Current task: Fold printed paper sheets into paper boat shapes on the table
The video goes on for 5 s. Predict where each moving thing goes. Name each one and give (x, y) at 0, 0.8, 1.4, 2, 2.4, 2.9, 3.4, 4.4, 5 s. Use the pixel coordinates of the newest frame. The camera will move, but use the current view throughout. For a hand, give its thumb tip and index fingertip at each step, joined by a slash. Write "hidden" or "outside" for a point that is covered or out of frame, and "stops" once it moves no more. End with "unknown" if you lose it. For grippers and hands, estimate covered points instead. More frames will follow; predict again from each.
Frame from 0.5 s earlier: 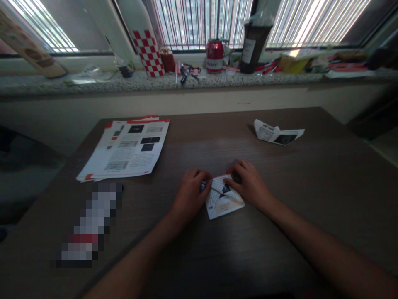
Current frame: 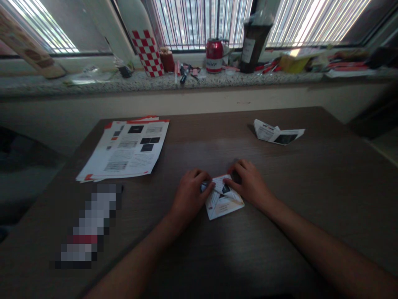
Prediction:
left hand: (212, 184)/(212, 184) (211, 183)/(211, 182) (211, 183)/(212, 181) (215, 205)/(219, 188) (214, 208)/(220, 189) (216, 211)/(222, 191) (219, 212)/(224, 191) (219, 213)/(227, 194) (219, 213)/(227, 194)
right hand: (226, 180)/(229, 175) (225, 178)/(229, 174) (225, 177)/(229, 174) (225, 177)/(229, 174) (225, 177)/(229, 174) (225, 177)/(230, 174) (229, 177)/(229, 174) (237, 216)/(226, 193) (240, 222)/(230, 196)

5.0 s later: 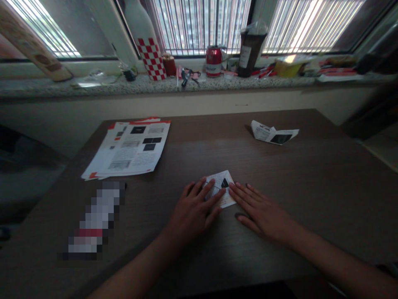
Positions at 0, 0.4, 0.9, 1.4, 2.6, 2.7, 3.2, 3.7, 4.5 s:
left hand: (218, 209)/(226, 190) (219, 208)/(226, 190) (218, 206)/(225, 191) (214, 196)/(219, 185) (210, 181)/(211, 181) (210, 182)/(210, 180) (211, 182)/(212, 180) (211, 181)/(212, 178) (205, 175)/(210, 172)
right hand: (238, 217)/(229, 192) (249, 224)/(239, 197) (253, 214)/(244, 203) (236, 191)/(235, 187) (232, 178)/(232, 179) (232, 178)/(231, 179) (232, 177)/(231, 181) (234, 177)/(228, 175) (236, 174)/(230, 179)

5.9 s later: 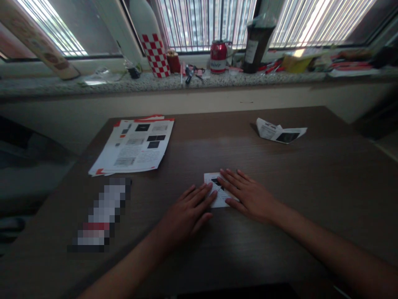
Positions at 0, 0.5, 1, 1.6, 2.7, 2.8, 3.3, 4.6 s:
folded printed paper sheet: (220, 190) (221, 190) (221, 193) (219, 190) (221, 179) (221, 181) (220, 184) (220, 185)
left hand: (209, 215)/(218, 195) (209, 218)/(218, 196) (208, 207)/(214, 196) (202, 205)/(210, 195) (202, 185)/(205, 183) (202, 185)/(205, 182) (204, 185)/(209, 175) (208, 185)/(210, 174)
right hand: (226, 201)/(217, 179) (230, 191)/(225, 168) (236, 201)/(225, 183) (236, 189)/(226, 186) (242, 176)/(237, 177) (240, 176)/(236, 177) (237, 179)/(232, 176) (233, 183)/(226, 170)

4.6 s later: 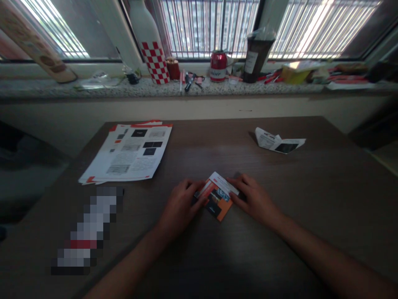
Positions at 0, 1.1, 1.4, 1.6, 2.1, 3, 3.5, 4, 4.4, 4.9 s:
folded printed paper sheet: (218, 196) (219, 197) (220, 199) (220, 199) (220, 202) (220, 204) (220, 201) (219, 201) (217, 201) (222, 204)
left hand: (206, 196)/(208, 184) (204, 194)/(207, 187) (205, 195)/(205, 192) (204, 194)/(205, 192) (204, 197)/(207, 193) (203, 198)/(207, 199) (207, 206)/(214, 197) (207, 203)/(213, 197) (208, 206)/(213, 199) (212, 209)/(221, 194)
right hand: (232, 194)/(225, 180) (232, 193)/(226, 182) (232, 193)/(225, 181) (232, 192)/(225, 183) (232, 192)/(229, 190) (231, 212)/(220, 194) (230, 209)/(222, 197) (229, 210)/(220, 201) (228, 214)/(220, 207) (231, 202)/(223, 197)

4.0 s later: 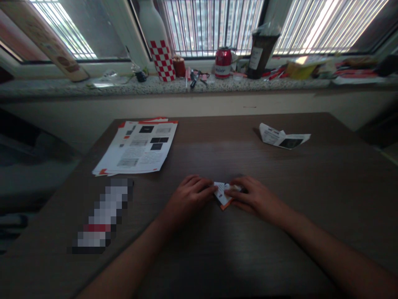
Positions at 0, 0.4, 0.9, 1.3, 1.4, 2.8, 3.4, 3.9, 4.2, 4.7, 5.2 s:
left hand: (212, 195)/(218, 190) (212, 198)/(217, 191) (216, 200)/(225, 187) (214, 200)/(228, 189) (213, 200)/(227, 188) (218, 194)/(221, 186) (216, 187)/(216, 178) (217, 188)/(219, 180) (216, 188)/(219, 180) (214, 185)/(215, 177) (215, 187)/(218, 180)
right hand: (233, 202)/(224, 194) (232, 205)/(224, 199) (235, 194)/(226, 189) (233, 190)/(225, 175) (233, 190)/(226, 176) (232, 191)/(235, 181) (234, 187)/(230, 181) (236, 185)/(235, 185) (236, 184)/(235, 184) (237, 181)/(233, 180) (237, 180)/(235, 183)

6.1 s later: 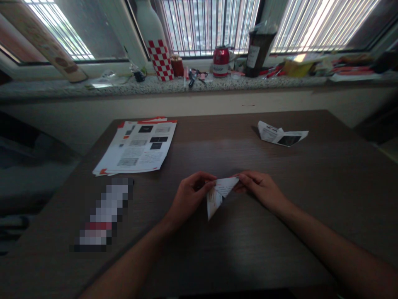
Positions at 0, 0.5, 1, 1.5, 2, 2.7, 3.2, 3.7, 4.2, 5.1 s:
folded printed paper sheet: (219, 192) (220, 192) (222, 190) (223, 193) (226, 196) (227, 194) (226, 192) (225, 185) (228, 186) (223, 195)
left hand: (215, 182)/(216, 181) (215, 182)/(217, 180) (217, 183)/(218, 181) (218, 185)/(219, 183) (220, 188)/(224, 184) (221, 188)/(222, 184) (218, 185)/(221, 181) (216, 181)/(217, 180) (219, 186)/(216, 185) (219, 185)/(216, 184)
right hand: (238, 176)/(231, 182) (238, 174)/(233, 181) (231, 184)/(232, 192) (234, 181)/(232, 189) (237, 176)/(234, 185) (231, 185)/(233, 193) (230, 189)/(230, 195) (230, 190)/(227, 193) (232, 184)/(231, 191) (230, 194)/(231, 200)

